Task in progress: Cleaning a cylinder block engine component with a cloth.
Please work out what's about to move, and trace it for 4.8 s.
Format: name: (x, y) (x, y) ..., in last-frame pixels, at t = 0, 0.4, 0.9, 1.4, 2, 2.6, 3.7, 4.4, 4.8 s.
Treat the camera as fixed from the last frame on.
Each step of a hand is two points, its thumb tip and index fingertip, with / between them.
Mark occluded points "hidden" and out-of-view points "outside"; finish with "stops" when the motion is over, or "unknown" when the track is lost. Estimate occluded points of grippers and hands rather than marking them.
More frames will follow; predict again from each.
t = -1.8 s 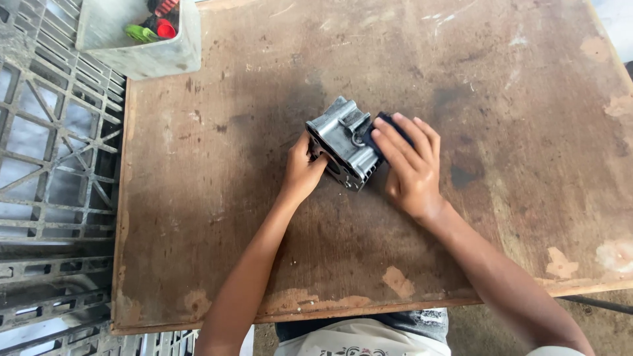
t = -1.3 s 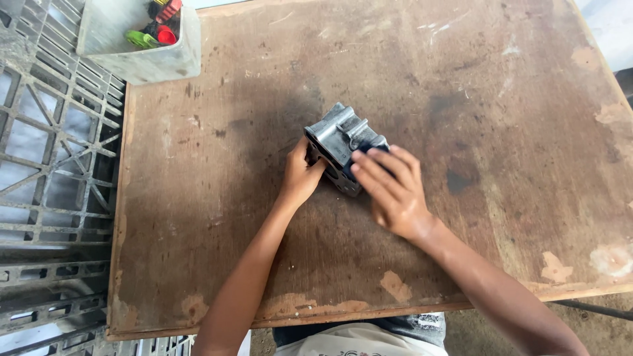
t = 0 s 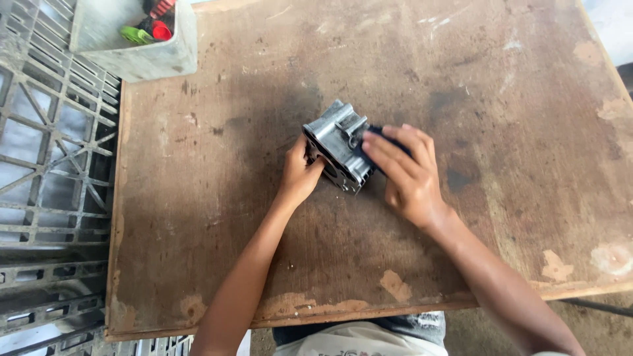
dark blue cloth: (381, 141) (376, 146) (372, 147) (370, 137) (371, 138) (367, 141) (362, 158) (365, 150) (382, 137)
right hand: (394, 155)/(360, 141) (386, 149)/(367, 137) (392, 154)/(362, 140) (387, 156)/(363, 138) (397, 153)/(370, 136) (396, 158)/(366, 139) (386, 180)/(352, 165) (396, 166)/(363, 148) (403, 155)/(375, 130)

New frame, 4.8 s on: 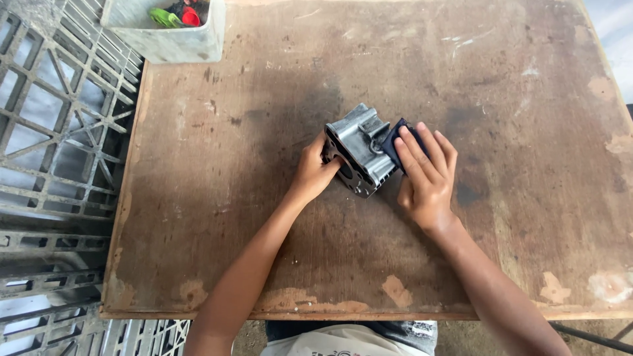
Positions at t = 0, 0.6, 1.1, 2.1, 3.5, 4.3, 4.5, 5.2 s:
dark blue cloth: (400, 144) (399, 146) (387, 167) (389, 164) (402, 163) (384, 165) (377, 169) (377, 170)
right hand: (418, 164)/(394, 137) (412, 166)/(395, 138) (395, 182)/(377, 170) (395, 180)/(380, 171) (404, 179)/(397, 162) (389, 180)/(380, 163) (392, 184)/(378, 163) (389, 185)/(373, 167)

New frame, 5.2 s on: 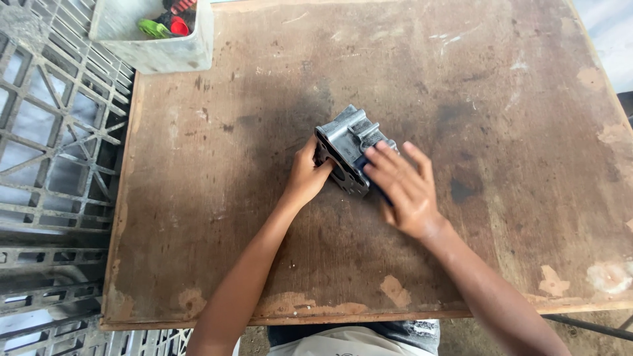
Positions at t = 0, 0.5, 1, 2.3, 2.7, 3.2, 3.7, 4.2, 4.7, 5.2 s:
dark blue cloth: (368, 168) (376, 165) (390, 150) (369, 165) (392, 159) (380, 156) (369, 161) (378, 144) (362, 162) (368, 160)
right hand: (381, 182)/(364, 165) (378, 190)/(366, 162) (388, 165)/(379, 137) (382, 181)/(363, 159) (393, 170)/(382, 140) (382, 174)/(372, 151) (382, 183)/(364, 173) (395, 159)/(378, 148) (378, 177)/(361, 170) (382, 178)/(371, 169)

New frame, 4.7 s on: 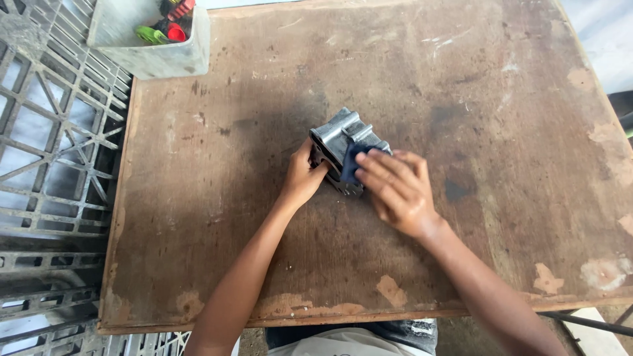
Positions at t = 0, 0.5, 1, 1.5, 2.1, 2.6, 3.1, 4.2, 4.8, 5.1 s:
dark blue cloth: (357, 162) (363, 160) (376, 148) (362, 163) (354, 172) (375, 155) (362, 169) (365, 172) (372, 165) (372, 163)
right hand: (374, 177)/(357, 170) (378, 178)/(367, 170) (387, 155)/(375, 158) (370, 170)/(365, 177) (365, 183)/(363, 193) (389, 166)/(371, 155) (381, 178)/(367, 179) (372, 190)/(359, 168) (393, 171)/(370, 155) (390, 169)/(368, 152)

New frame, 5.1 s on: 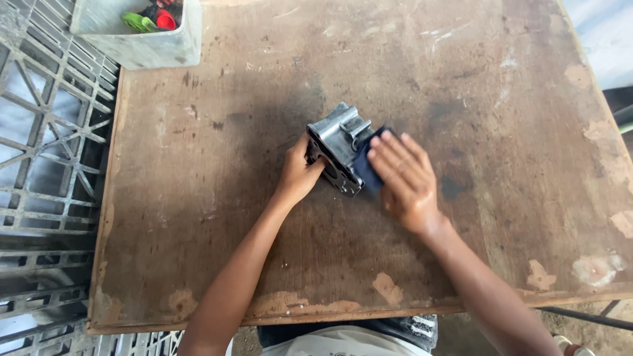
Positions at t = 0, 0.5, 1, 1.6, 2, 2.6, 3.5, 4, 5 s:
metal cylinder block: (341, 147) (342, 147) (342, 146) (341, 147) (342, 147) (342, 147) (344, 148) (348, 160) (341, 142)
dark blue cloth: (371, 159) (368, 156) (367, 169) (372, 162) (367, 168) (370, 168) (368, 171) (371, 171) (345, 164)
left hand: (327, 156)/(325, 137) (328, 157)/(325, 135) (329, 155)/(328, 131) (322, 157)/(313, 111) (324, 156)/(312, 110) (323, 156)/(312, 110) (326, 156)/(311, 109) (330, 156)/(323, 112) (331, 146)/(323, 116)
right hand: (389, 165)/(367, 149) (388, 160)/(363, 148) (379, 176)/(356, 165) (390, 169)/(367, 157) (380, 175)/(357, 163) (383, 173)/(361, 164) (386, 176)/(360, 167) (378, 189)/(364, 167) (353, 180)/(337, 159)

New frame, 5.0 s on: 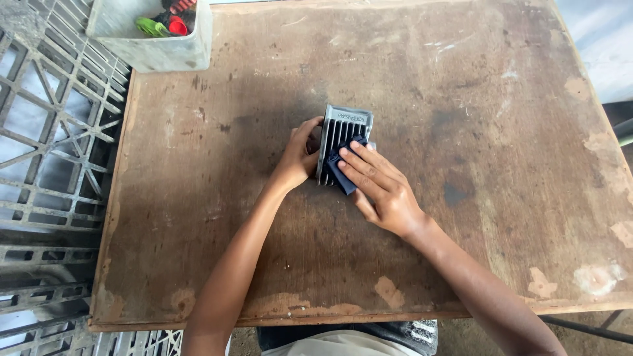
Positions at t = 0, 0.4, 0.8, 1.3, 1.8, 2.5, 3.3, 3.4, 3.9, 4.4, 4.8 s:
dark blue cloth: (346, 166) (343, 165) (351, 163) (357, 161) (356, 152) (361, 142) (356, 158) (362, 143) (358, 171) (357, 155) (361, 168)
left hand: (333, 149)/(326, 120) (337, 154)/(328, 121) (339, 161)/(336, 129) (338, 155)/(338, 125) (338, 154)/(338, 124) (349, 204)/(335, 115) (352, 196)/(333, 114) stops
right hand: (354, 182)/(339, 161) (351, 181)/(337, 161) (360, 187)/(348, 155) (361, 192)/(352, 157) (362, 174)/(353, 144) (362, 167)/(354, 137) (368, 181)/(352, 153) (366, 171)/(353, 138) (368, 192)/(352, 164) (371, 178)/(353, 150) (365, 195)/(351, 164)

